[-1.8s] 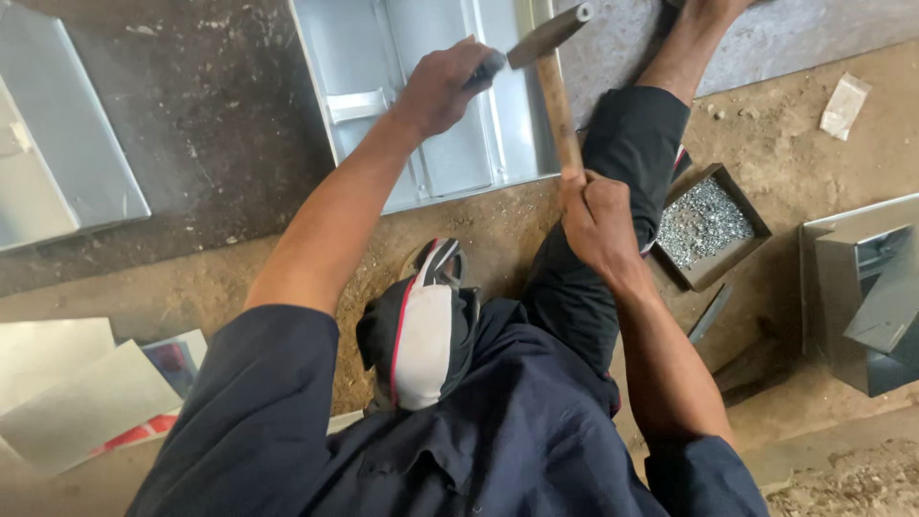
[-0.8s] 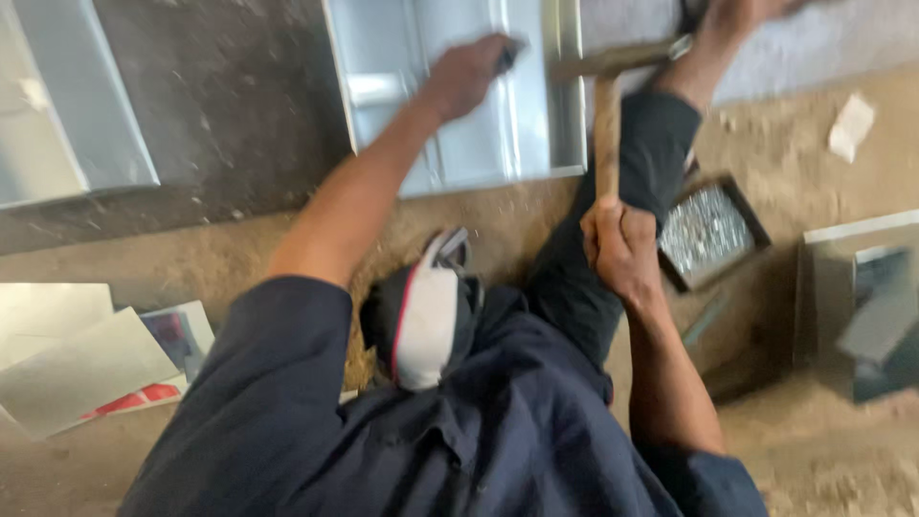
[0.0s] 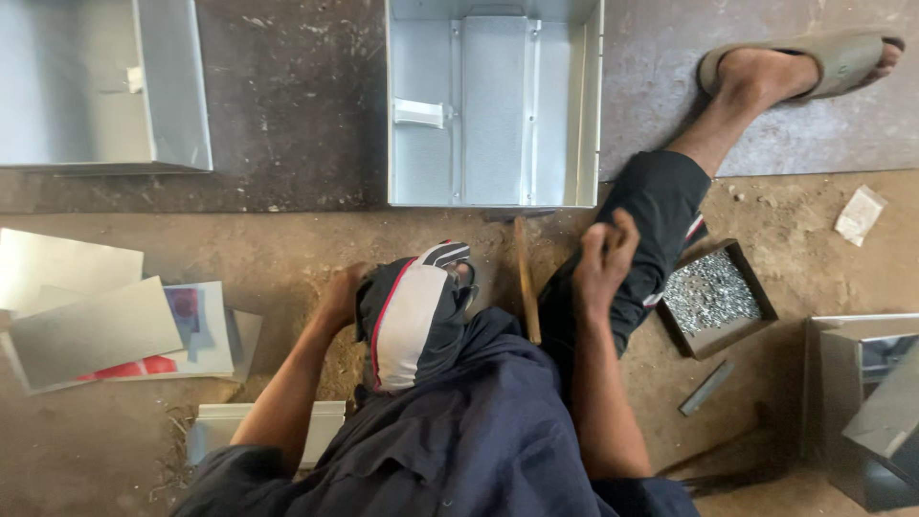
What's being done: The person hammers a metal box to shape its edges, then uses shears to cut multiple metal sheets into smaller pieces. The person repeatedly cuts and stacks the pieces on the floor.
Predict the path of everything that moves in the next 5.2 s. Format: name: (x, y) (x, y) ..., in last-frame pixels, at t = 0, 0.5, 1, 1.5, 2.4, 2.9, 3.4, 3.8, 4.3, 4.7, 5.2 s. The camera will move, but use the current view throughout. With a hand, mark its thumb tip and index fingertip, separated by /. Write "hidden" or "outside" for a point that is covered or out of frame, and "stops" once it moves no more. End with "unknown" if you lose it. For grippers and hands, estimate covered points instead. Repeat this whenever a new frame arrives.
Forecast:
shallow metal box: (495, 98) (486, 96) (514, 51) (506, 41) (486, 140) (484, 146) (493, 85) (498, 57) (497, 113) (496, 115) (511, 111)
left hand: (381, 280)/(376, 269) (396, 106)/(400, 81) outside outside (389, 130)/(394, 115) (384, 161)/(388, 145) (348, 29)/(383, 24) outside (404, 115)/(383, 93) (417, 85)/(430, 114) (390, 98)/(400, 95)
right hand: (594, 230)/(615, 213) (584, 167)/(578, 150) (674, 69)/(636, 72) (673, 41)/(636, 52) (631, 100)/(613, 125) (647, 159)/(645, 143) (656, 134)/(632, 117) (656, 101)/(641, 80) (644, 172)/(612, 156) (607, 181)/(596, 184) (583, 181)/(594, 157)

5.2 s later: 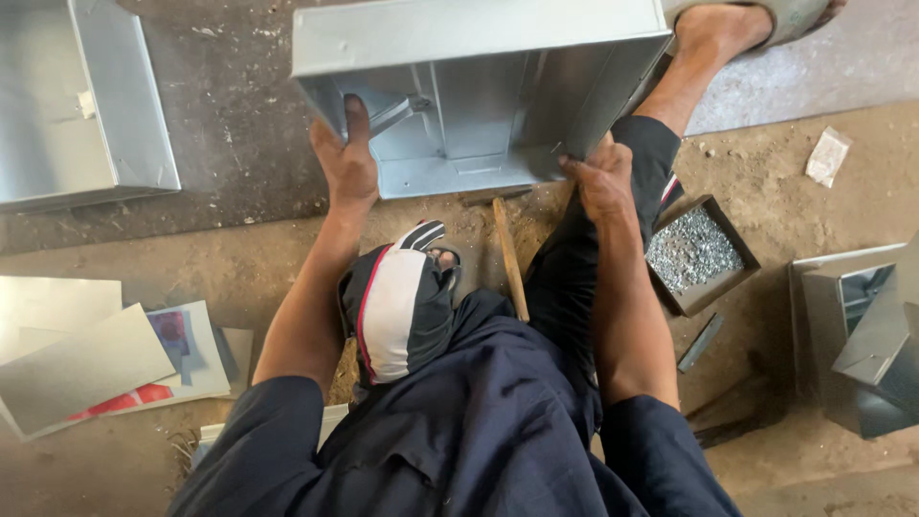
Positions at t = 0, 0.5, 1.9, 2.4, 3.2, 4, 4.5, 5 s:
shallow metal box: (481, 93) (516, 109) (477, 122) (486, 119) (510, 126) (518, 125) (542, 128) (536, 123)
wooden-handled hammer: (508, 256) (508, 256) (508, 256) (508, 256) (528, 216) (535, 216) (527, 210) (551, 225)
left hand: (357, 97)/(366, 93) (391, 147)/(377, 139) (405, 113)/(392, 108) (394, 58)/(371, 54) (415, 143)/(406, 137) (418, 149)/(399, 132) (428, 150)/(403, 129) (429, 156)/(399, 131)
right hand: (558, 157)/(566, 132) (671, 245)/(688, 241) (501, 188)/(499, 182) (504, 197)/(508, 186) (539, 244)/(532, 267) (538, 233)/(533, 250) (531, 229)/(532, 251) (551, 244)/(532, 261)

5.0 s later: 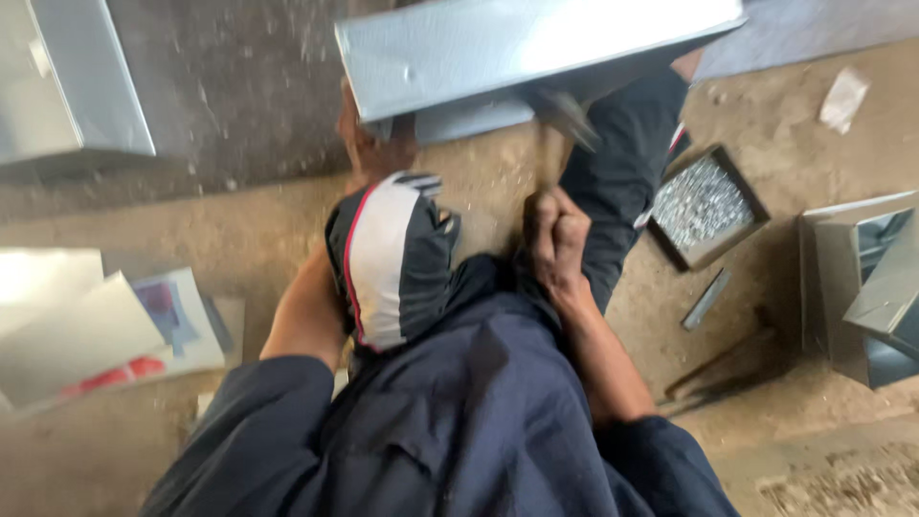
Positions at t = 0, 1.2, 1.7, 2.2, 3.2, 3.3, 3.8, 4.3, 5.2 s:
shallow metal box: (531, 60) (557, 31) (537, 14) (602, 39) (547, 54) (547, 49) (541, 35) (545, 50) hidden
wooden-handled hammer: (549, 165) (507, 209) (502, 215) stops
left hand: (415, 103)/(381, 74) (457, 148)/(421, 6) (466, 30)/outside (374, 53)/outside (403, 94)/(361, 59) (405, 90)/(379, 60) (418, 92)/(386, 56) (416, 94)/(404, 80) unknown
right hand: (549, 197)/(529, 217) (486, 219)/(496, 233) (519, 183)/(512, 173) (679, 99)/(669, 75) (682, 184)/(697, 178) (664, 199)/(680, 189) (686, 190)/(695, 197) (637, 180)/(641, 173) (493, 134)/(501, 122)

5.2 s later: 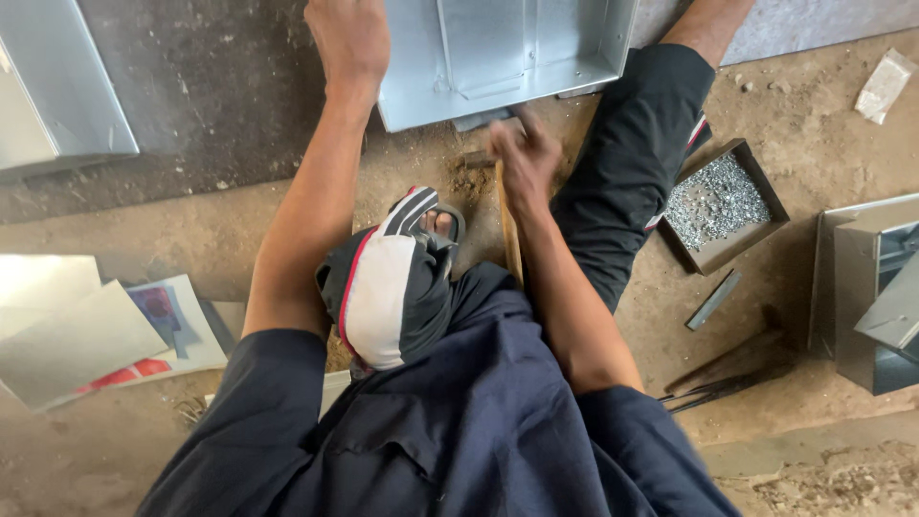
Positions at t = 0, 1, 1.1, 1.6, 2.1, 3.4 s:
shallow metal box: hidden (546, 51) (551, 50) (558, 50) (565, 49) (499, 34)
wooden-handled hammer: (508, 230) (524, 160) (529, 166) (528, 155) (534, 166) (508, 201)
right hand: (498, 127)/(508, 112) (528, 192)/(532, 214) (533, 190)/(533, 210) (530, 190)/(532, 212) (533, 202)/(529, 223) (513, 206)/(531, 200)

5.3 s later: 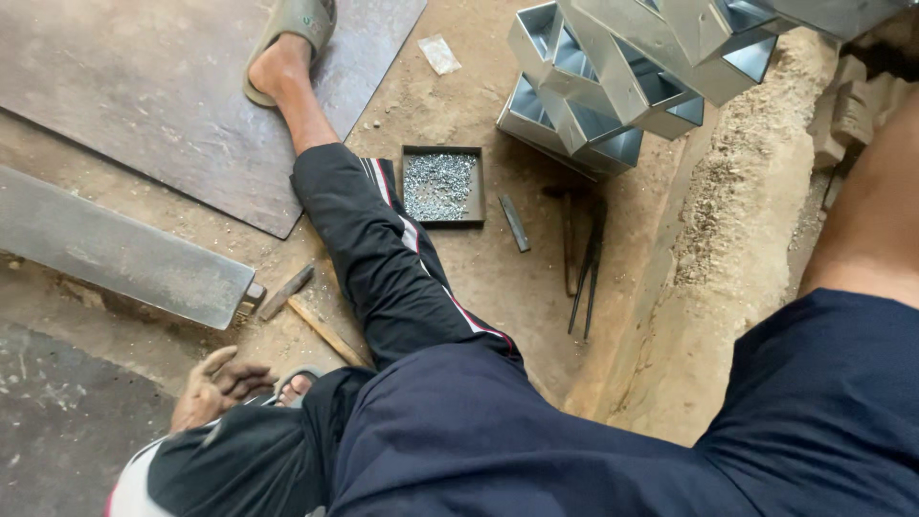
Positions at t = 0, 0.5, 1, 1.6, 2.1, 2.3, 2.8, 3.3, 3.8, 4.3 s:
left hand: (209, 360)/(223, 345) (198, 396)/(211, 382) (150, 475)/(164, 449) (265, 457)/(266, 426) (254, 444)/(247, 430) (246, 512)/(238, 511) outside outside outside outside

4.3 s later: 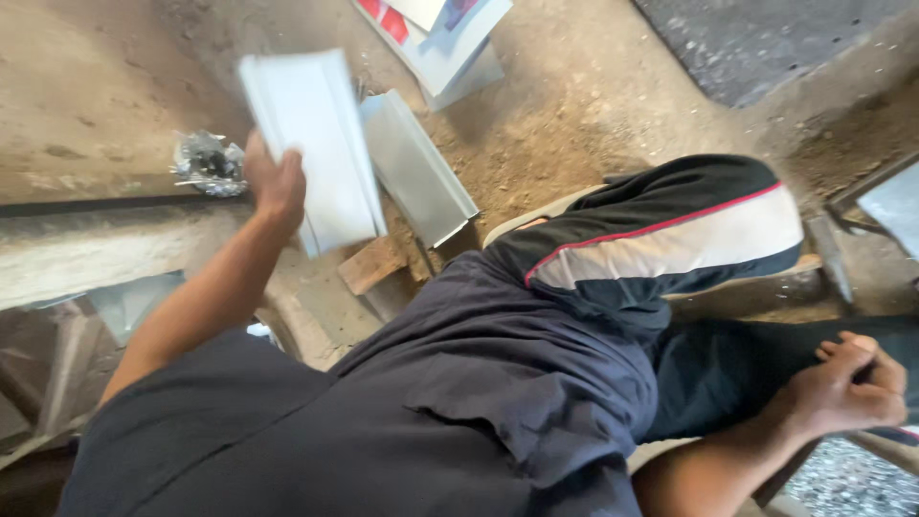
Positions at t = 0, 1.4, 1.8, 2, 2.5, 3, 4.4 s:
metal panel with folded edges: (313, 151) (659, 63) stops
long dark metal shears: hidden outside hidden hidden hidden outside (851, 172)
right hand: (861, 353)/(845, 342) outside outside (661, 507)/(665, 513) (771, 502)/(778, 504) (737, 496)/(739, 501) (725, 245)/(752, 213)

